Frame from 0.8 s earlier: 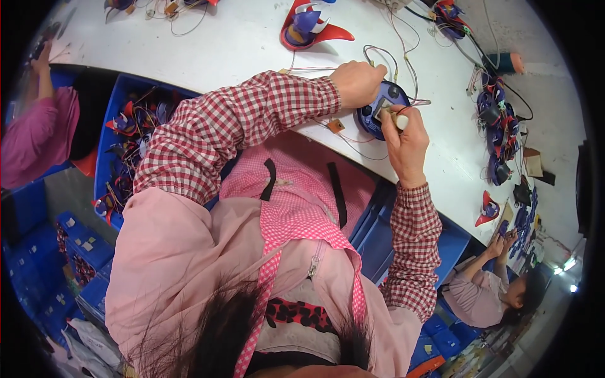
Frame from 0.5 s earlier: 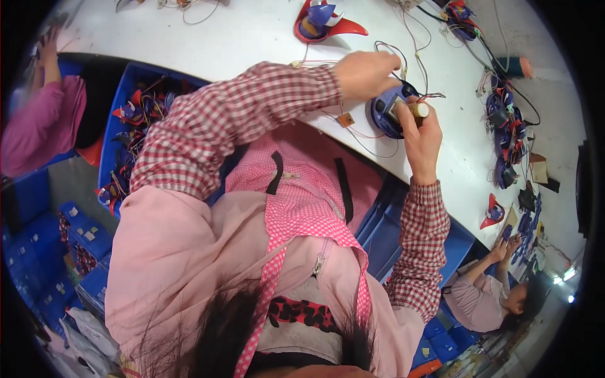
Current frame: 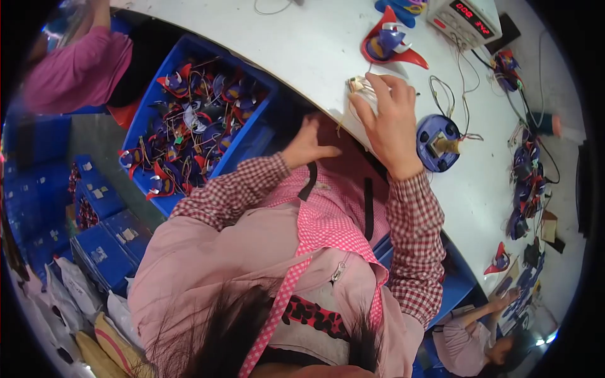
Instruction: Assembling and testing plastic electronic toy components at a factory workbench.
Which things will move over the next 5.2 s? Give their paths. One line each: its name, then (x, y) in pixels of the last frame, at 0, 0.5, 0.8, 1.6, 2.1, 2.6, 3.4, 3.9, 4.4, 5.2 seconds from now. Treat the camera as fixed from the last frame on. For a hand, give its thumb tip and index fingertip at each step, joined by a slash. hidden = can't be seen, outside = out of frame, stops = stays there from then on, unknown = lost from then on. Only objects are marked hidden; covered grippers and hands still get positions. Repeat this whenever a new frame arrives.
wire harness with small circuit boards: (357, 94) (346, 137) (341, 133) (370, 106) (372, 106) (386, 98) (377, 103) (373, 100) (375, 100) (381, 102)
left hand: (334, 145)/(325, 111) (336, 153)/(339, 143) (328, 150)/(333, 143) (329, 152)/(332, 145) (341, 156)/(347, 150) (385, 142)/(395, 144) (380, 133)/(376, 143) (378, 133)/(373, 142) (376, 135)/(372, 145) (380, 131)/(374, 140)
right hand: (360, 94)/(375, 74) (358, 81)/(373, 79) (370, 81)/(373, 77) (414, 120)/(417, 109) (395, 140)/(396, 132) (411, 123)/(415, 124) (384, 147)/(389, 139) (380, 144)/(385, 141) (379, 146)/(384, 142) (382, 142)/(388, 137)

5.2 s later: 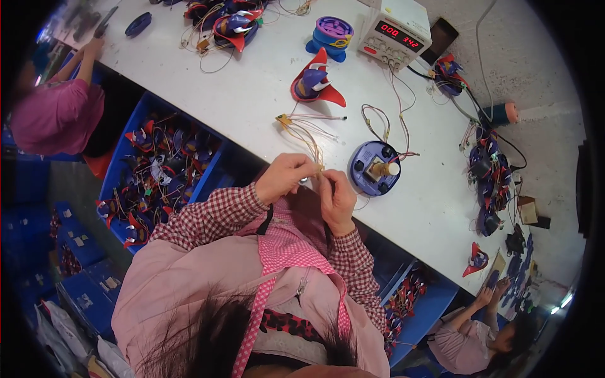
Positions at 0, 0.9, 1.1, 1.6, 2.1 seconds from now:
wired test plug with white knob: (383, 169) (379, 176) (417, 178) stops
wire harness with small circuit boards: (306, 142) (293, 147) (293, 147) (293, 147) (293, 159)
left hand: (317, 167)/(314, 176) (369, 190)/(379, 141) (368, 191)/(377, 142) (315, 103)/(310, 57) (320, 99)/(314, 75)
right hand: (320, 177)/(325, 171) (374, 166)/(384, 164) (419, 172)/(423, 174) (381, 170)/(399, 154) (289, 129)/(288, 122)

